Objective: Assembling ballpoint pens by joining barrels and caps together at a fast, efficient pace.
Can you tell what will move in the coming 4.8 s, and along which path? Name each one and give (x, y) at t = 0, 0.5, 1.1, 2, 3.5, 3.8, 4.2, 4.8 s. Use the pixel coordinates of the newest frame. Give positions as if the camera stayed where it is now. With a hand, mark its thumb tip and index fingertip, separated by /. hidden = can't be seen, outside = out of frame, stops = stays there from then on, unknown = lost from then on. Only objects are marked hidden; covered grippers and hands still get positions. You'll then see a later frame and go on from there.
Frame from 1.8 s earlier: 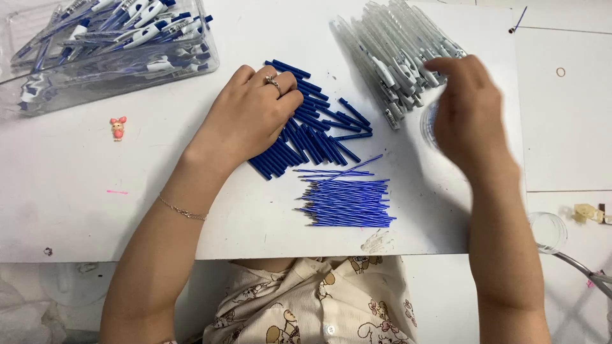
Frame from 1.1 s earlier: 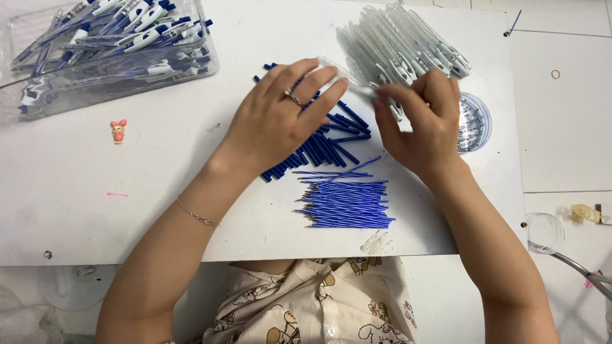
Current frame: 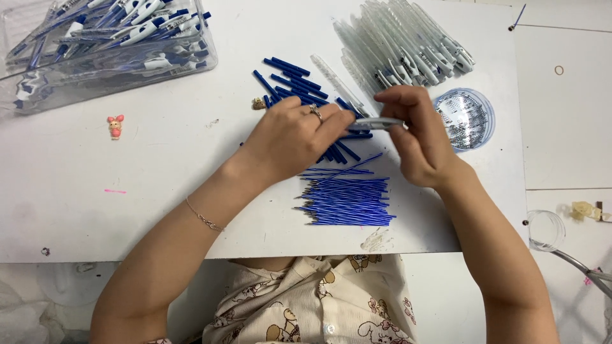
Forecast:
clear pen barrel with white clip: (365, 124) (350, 74) (336, 71) (327, 70) (351, 116) (349, 115) (349, 115) (353, 122)
thin blue ink refill: (353, 166) (353, 166) (353, 166) (353, 166) (382, 101) hidden hidden hidden
dark blue plunger tube: hidden hidden hidden hidden hidden (407, 94) (396, 105) (387, 112)
left hand: (347, 124)/(346, 114) (332, 98)/(337, 93) (316, 85)/(315, 78) (305, 80)/(306, 75) (325, 126)/(351, 140) (325, 126)/(350, 135) (325, 126)/(350, 135) (326, 137)/(350, 140)
right hand: (397, 125)/(377, 94) (352, 144)/(357, 136) (359, 125)/(353, 114) (372, 140)/(367, 131) (412, 100)/(399, 109) (426, 83)/(435, 85) (421, 86)/(414, 93) (412, 100)/(399, 106)

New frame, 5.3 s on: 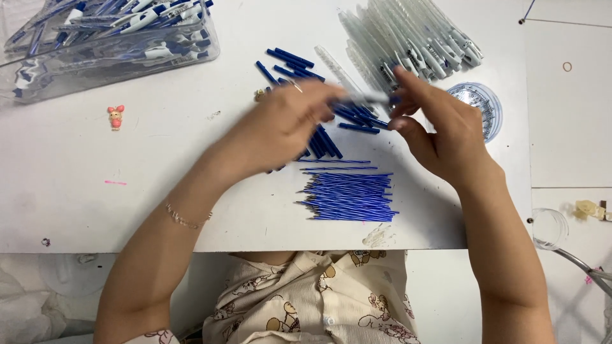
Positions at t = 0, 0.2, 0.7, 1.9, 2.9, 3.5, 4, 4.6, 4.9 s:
clear pen barrel with white clip: (356, 97) (256, 7) hidden hidden hidden hidden hidden hidden hidden
dark blue plunger tube: (390, 99) (292, 7) hidden hidden hidden hidden hidden hidden hidden
clear pen barrel with white clip: (342, 76) (342, 76) (342, 76) (342, 76) (357, 105) (368, 107) (365, 112) (385, 92) (396, 104)
dark blue plunger tube: hidden (374, 121) (375, 120) (489, 103) (451, 117) (492, 104) (499, 101) (501, 112) (479, 121)
dark blue plunger tube: hidden hidden hidden hidden (354, 67) (362, 74) (359, 83) (356, 62) (368, 83)
left hand: (315, 102)/(342, 96) (210, 14)/outside (154, 22)/outside (307, 115)/(332, 110) (341, 84)/(346, 82) (342, 87)/(353, 87) (340, 94)/(351, 91) (349, 98)/(356, 91) (361, 119)/(370, 113)
right hand: (394, 111)/(397, 74) (389, 114)/(385, 105) (381, 124)/(375, 115) (477, 112)/(474, 97) (431, 119)/(427, 110) (474, 115)/(483, 102) (483, 110)/(478, 93) (450, 90)/(458, 74) (427, 94)/(442, 79)

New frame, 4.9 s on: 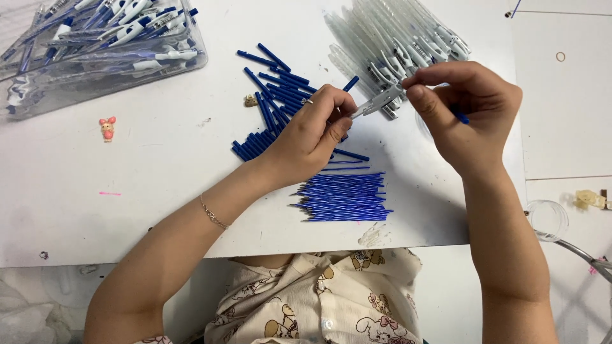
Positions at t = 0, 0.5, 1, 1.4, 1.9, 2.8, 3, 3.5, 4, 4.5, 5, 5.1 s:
clear pen barrel with white clip: (375, 103) (376, 107) (346, 78) (348, 99) (317, 78) (344, 97) (344, 84) (346, 90) (348, 94) (354, 109) stops
dark blue plunger tube: (460, 116) (454, 117) (378, 147) (409, 122) (454, 86) (412, 109) (427, 66) (412, 76) (406, 83) (392, 107) (398, 100) (398, 103)
thin blue ink refill: (338, 169) (338, 169) (338, 169) (325, 169) (391, 78) (366, 95) (351, 82) (355, 88) hidden hidden hidden hidden
dark blue plunger tube: (350, 84) (351, 88) (322, 61) (326, 71) (293, 47) (324, 70) (316, 57) (320, 62) (323, 65) (340, 87) (334, 81) (335, 84)
left hand: (346, 120)/(354, 114) (348, 121)/(355, 117) (323, 97)/(331, 89) (322, 106)/(327, 104) (292, 80)/(298, 75) (317, 99)/(324, 96) (314, 91)/(320, 86) (314, 97)/(322, 92) (317, 98)/(325, 94) (327, 106)/(338, 101) stops
right hand: (409, 92)/(422, 76) (403, 96)/(409, 88) (367, 164)/(353, 153) (360, 168)/(352, 163) (442, 72)/(436, 73) (383, 99)/(390, 75) (437, 74)/(411, 42) (424, 69)/(429, 65) (423, 76)/(427, 73) (387, 94)/(393, 82) (395, 96)/(394, 93) (392, 104)/(393, 98)

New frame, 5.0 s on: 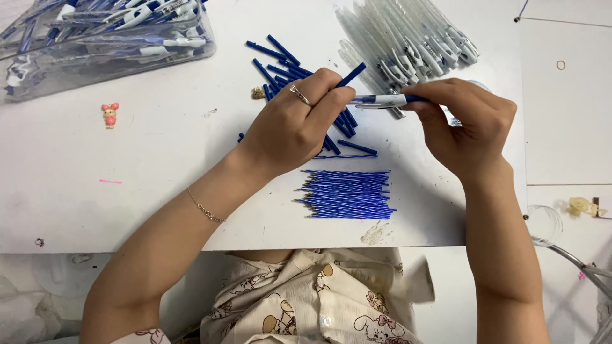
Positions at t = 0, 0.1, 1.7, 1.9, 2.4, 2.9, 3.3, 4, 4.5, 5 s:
dark blue plunger tube: (351, 75) (352, 78) hidden (311, 50) (318, 76) (327, 88) hidden hidden hidden hidden
thin blue ink refill: (342, 157) (342, 157) (342, 157) (340, 158) (373, 113) (406, 69) (409, 76) (473, 71) (454, 76) (428, 84)
clear pen barrel with white clip: hidden hidden hidden hidden (377, 85) (375, 81) (366, 116) (372, 108) (373, 109) (374, 115)
left hand: (337, 96)/(349, 92) (337, 100)/(350, 94) (213, 13)/(223, 8) (284, 57)/(304, 60) (297, 79)/(312, 77) (307, 90)/(317, 85) (341, 106)/(339, 107) (338, 101)/(340, 101) (337, 105)/(339, 102) (331, 110)/(342, 107)
right hand: (410, 94)/(410, 91) (407, 102)/(409, 96) (386, 126)/(382, 121) (357, 160)/(349, 154) (436, 99)/(425, 98) (401, 104)/(408, 95) (389, 125)/(394, 116) (470, 111)/(469, 97) (438, 108)/(444, 101) (407, 117)/(410, 111)

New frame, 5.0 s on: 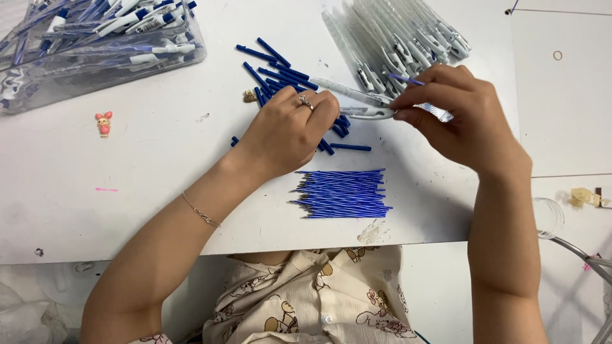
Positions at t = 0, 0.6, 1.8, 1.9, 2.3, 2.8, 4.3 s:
dark blue plunger tube: hidden (327, 102) (336, 112) (338, 116) (338, 134) (421, 71) hidden
thin blue ink refill: (409, 80) (450, 74) (372, 101) hidden hidden hidden hidden
clear pen barrel with white clip: (361, 113) (364, 91) (359, 103) (360, 110) (357, 98) (355, 83) hidden
left hand: (320, 110)/(331, 106) (322, 114)/(333, 108) (317, 111)/(328, 111) (318, 115)/(329, 115) (323, 128)/(336, 124) (304, 98)/(319, 100) unknown
right hand: (396, 113)/(398, 108) (452, 104)/(449, 97) (405, 101)/(389, 97) (398, 109)/(375, 94) (345, 129)/(344, 129) (451, 59)/(449, 71) (393, 90)/(394, 92)

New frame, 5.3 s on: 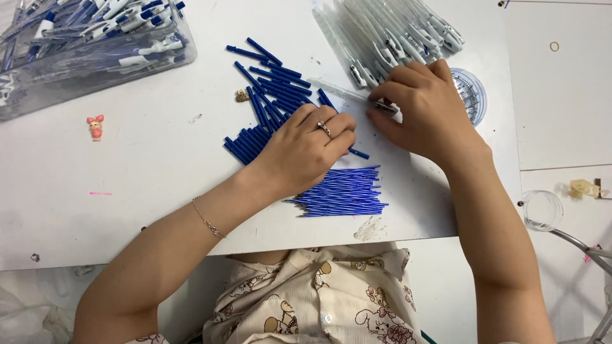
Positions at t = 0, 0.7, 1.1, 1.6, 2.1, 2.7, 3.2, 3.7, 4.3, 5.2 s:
clear pen barrel with white clip: (352, 97) (334, 105) (305, 66) (311, 65) (337, 88) (336, 98) (342, 93) (340, 97) (349, 103) (350, 102)
dark blue plunger tube: (354, 151) (320, 79) (278, 42) (283, 42) (311, 68) (317, 78) (321, 77) (321, 80) (334, 93) (445, 71)
thin blue ink refill: hidden hidden (329, 173) (390, 126) (458, 74) (440, 106) (408, 75) (388, 86) (424, 86) (353, 116)
left hand: (335, 141)/(345, 135) (311, 86)/(311, 83) (279, 57)/(280, 51) (285, 61)/(289, 55) (309, 86)/(312, 81) (314, 95)/(320, 90) (314, 96)/(322, 92) (314, 101)/(320, 93) (324, 118)/(337, 107) (339, 131)/(356, 136)
right hand: (374, 108)/(377, 100) (358, 132)/(368, 114) (331, 180)/(327, 173) (456, 91)/(452, 73) (444, 81)/(445, 68) (405, 99)/(409, 102) (423, 72)/(411, 74) (409, 69)/(388, 78) (386, 90)/(439, 91) (474, 60)/(477, 53)

